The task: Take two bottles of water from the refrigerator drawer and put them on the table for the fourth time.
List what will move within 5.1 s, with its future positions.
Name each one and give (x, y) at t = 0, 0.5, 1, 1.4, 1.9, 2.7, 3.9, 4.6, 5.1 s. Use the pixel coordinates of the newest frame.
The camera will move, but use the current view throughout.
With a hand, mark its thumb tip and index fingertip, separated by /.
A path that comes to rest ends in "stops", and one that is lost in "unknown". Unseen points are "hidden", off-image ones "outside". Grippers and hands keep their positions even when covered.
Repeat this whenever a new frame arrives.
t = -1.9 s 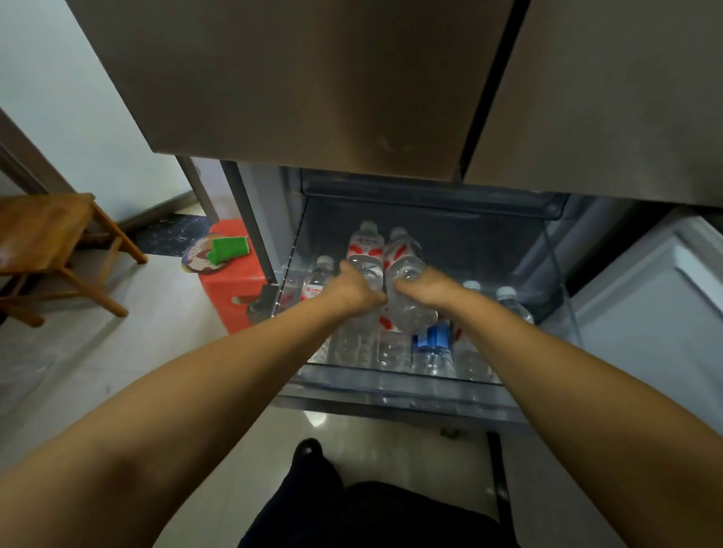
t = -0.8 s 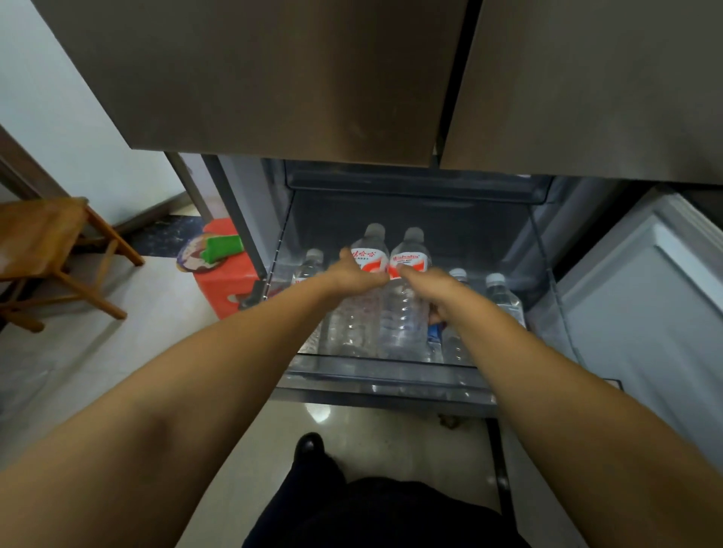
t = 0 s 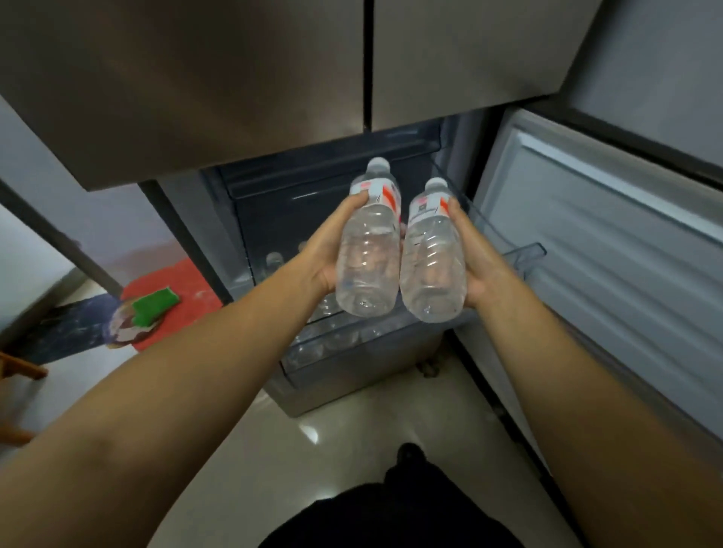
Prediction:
water bottle with red and white label: (369, 243) (502, 345) (592, 512) outside outside hidden hidden hidden hidden
water bottle with red and white label: (433, 254) (587, 394) outside outside outside hidden hidden hidden hidden
left hand: (377, 195)/(399, 223) (538, 344)/(532, 326) outside/(622, 492) outside outside unknown
right hand: (435, 196)/(415, 220) (567, 356)/(565, 358) outside outside outside unknown

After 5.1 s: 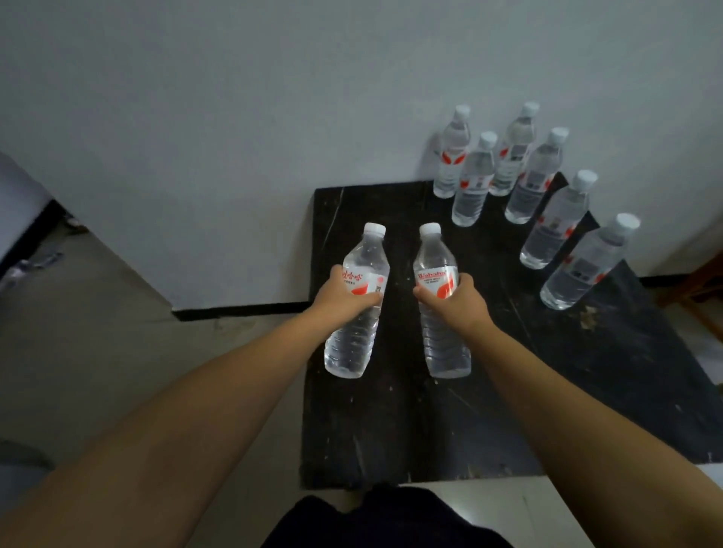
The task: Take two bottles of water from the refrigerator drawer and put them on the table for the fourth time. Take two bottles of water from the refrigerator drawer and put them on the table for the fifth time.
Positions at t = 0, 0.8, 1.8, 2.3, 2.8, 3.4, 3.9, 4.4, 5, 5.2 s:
water bottle with red and white label: (358, 303) (476, 212) (481, 215) (481, 215) (481, 215) (481, 215) (481, 215) hidden hidden hidden
water bottle with red and white label: (441, 303) (500, 255) (502, 251) (502, 251) (502, 251) (502, 251) (502, 251) hidden hidden hidden
left hand: (382, 294)/(354, 272) (485, 222)/(472, 197) (447, 243)/(441, 220) (405, 270)/(405, 254) (370, 296)/(363, 285) (266, 370)/(262, 362) (226, 462)/(217, 439) outside outside unknown
right hand: (416, 287)/(448, 276) (477, 257)/(520, 248) (466, 282)/(515, 285) (446, 294)/(456, 286) (439, 309)/(443, 300) (355, 341)/(357, 332) (304, 419)/(307, 408) (180, 510)/(177, 489) outside outside

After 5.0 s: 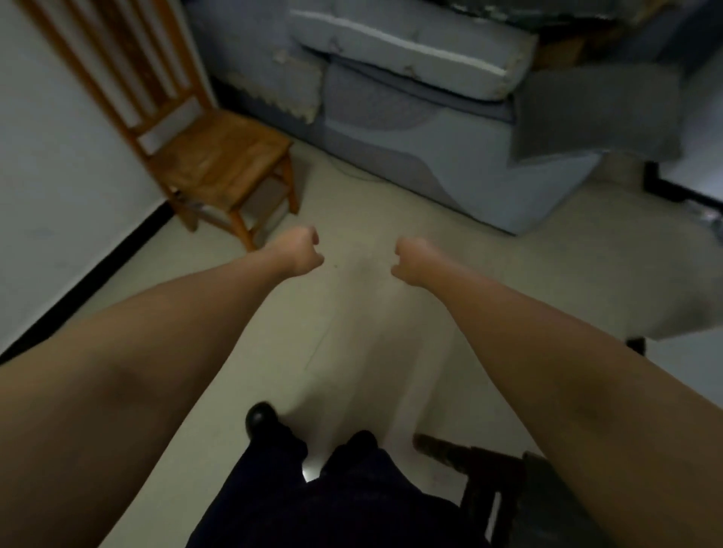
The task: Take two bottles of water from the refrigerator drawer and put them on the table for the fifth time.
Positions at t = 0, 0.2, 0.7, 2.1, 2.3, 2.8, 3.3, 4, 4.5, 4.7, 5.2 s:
left hand: (320, 252)/(313, 237) (227, 261)/(221, 249) outside outside outside unknown
right hand: (395, 262)/(401, 248) (316, 251)/(319, 239) (39, 263)/(50, 250) outside outside unknown

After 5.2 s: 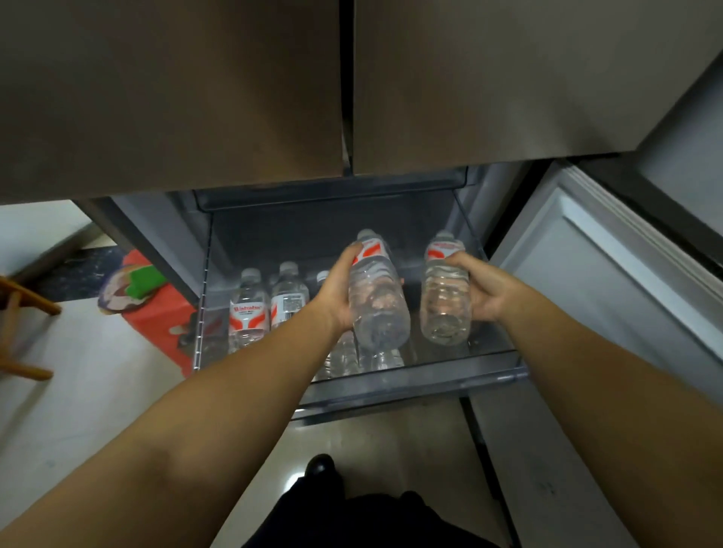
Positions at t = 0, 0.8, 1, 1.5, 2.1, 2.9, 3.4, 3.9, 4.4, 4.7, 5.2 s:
water bottle with red and white label: (377, 294) (428, 342) (445, 359) (440, 492) outside outside hidden hidden hidden hidden hidden
water bottle with red and white label: (445, 290) (505, 299) (561, 343) (539, 508) outside hidden hidden hidden hidden hidden hidden
left hand: (372, 242)/(393, 266) (439, 279)/(479, 304) (469, 302)/(492, 338) (488, 493)/(482, 490) outside unknown
right hand: (435, 266)/(429, 274) (516, 265)/(467, 277) (607, 342)/(521, 327) (518, 504)/(536, 483) outside unknown

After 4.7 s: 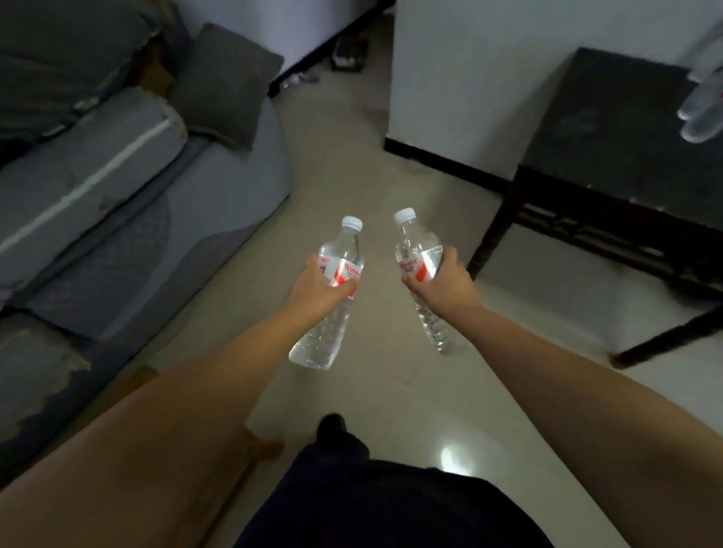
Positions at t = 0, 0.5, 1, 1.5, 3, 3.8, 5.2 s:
water bottle with red and white label: (329, 295) (378, 219) (452, 149) (493, 116) (649, 55) (677, 56) (684, 49)
water bottle with red and white label: (427, 282) (463, 248) (531, 182) (564, 157) (661, 100) (674, 100) (690, 84)
left hand: (358, 279)/(330, 261) (402, 202)/(386, 184) (483, 121)/(466, 109) (525, 83)/(511, 74) (667, 21)/(668, 13) (688, 24)/(692, 16) (593, 37)/(606, 27)
right hand: (405, 277)/(437, 256) (437, 213)/(474, 207) (517, 133)/(550, 134) (553, 96)/(584, 102) (659, 34)/(690, 38) (671, 38)/(704, 42) (616, 54)/(629, 54)

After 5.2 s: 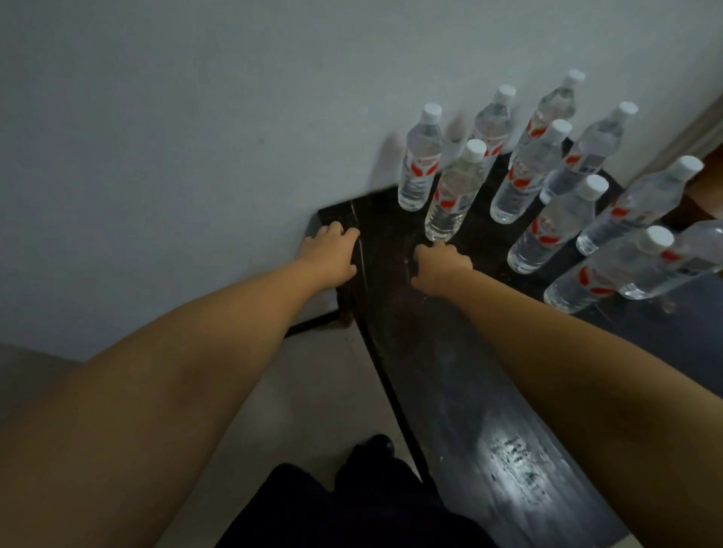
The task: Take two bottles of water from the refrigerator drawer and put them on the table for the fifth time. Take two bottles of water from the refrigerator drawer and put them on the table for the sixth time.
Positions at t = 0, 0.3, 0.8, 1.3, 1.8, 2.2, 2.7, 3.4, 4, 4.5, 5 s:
left hand: (356, 264)/(354, 230) (284, 296)/(275, 262) outside/(116, 505) outside outside unknown
right hand: (413, 280)/(420, 257) (365, 298)/(368, 268) (231, 479)/(234, 447) outside outside outside unknown

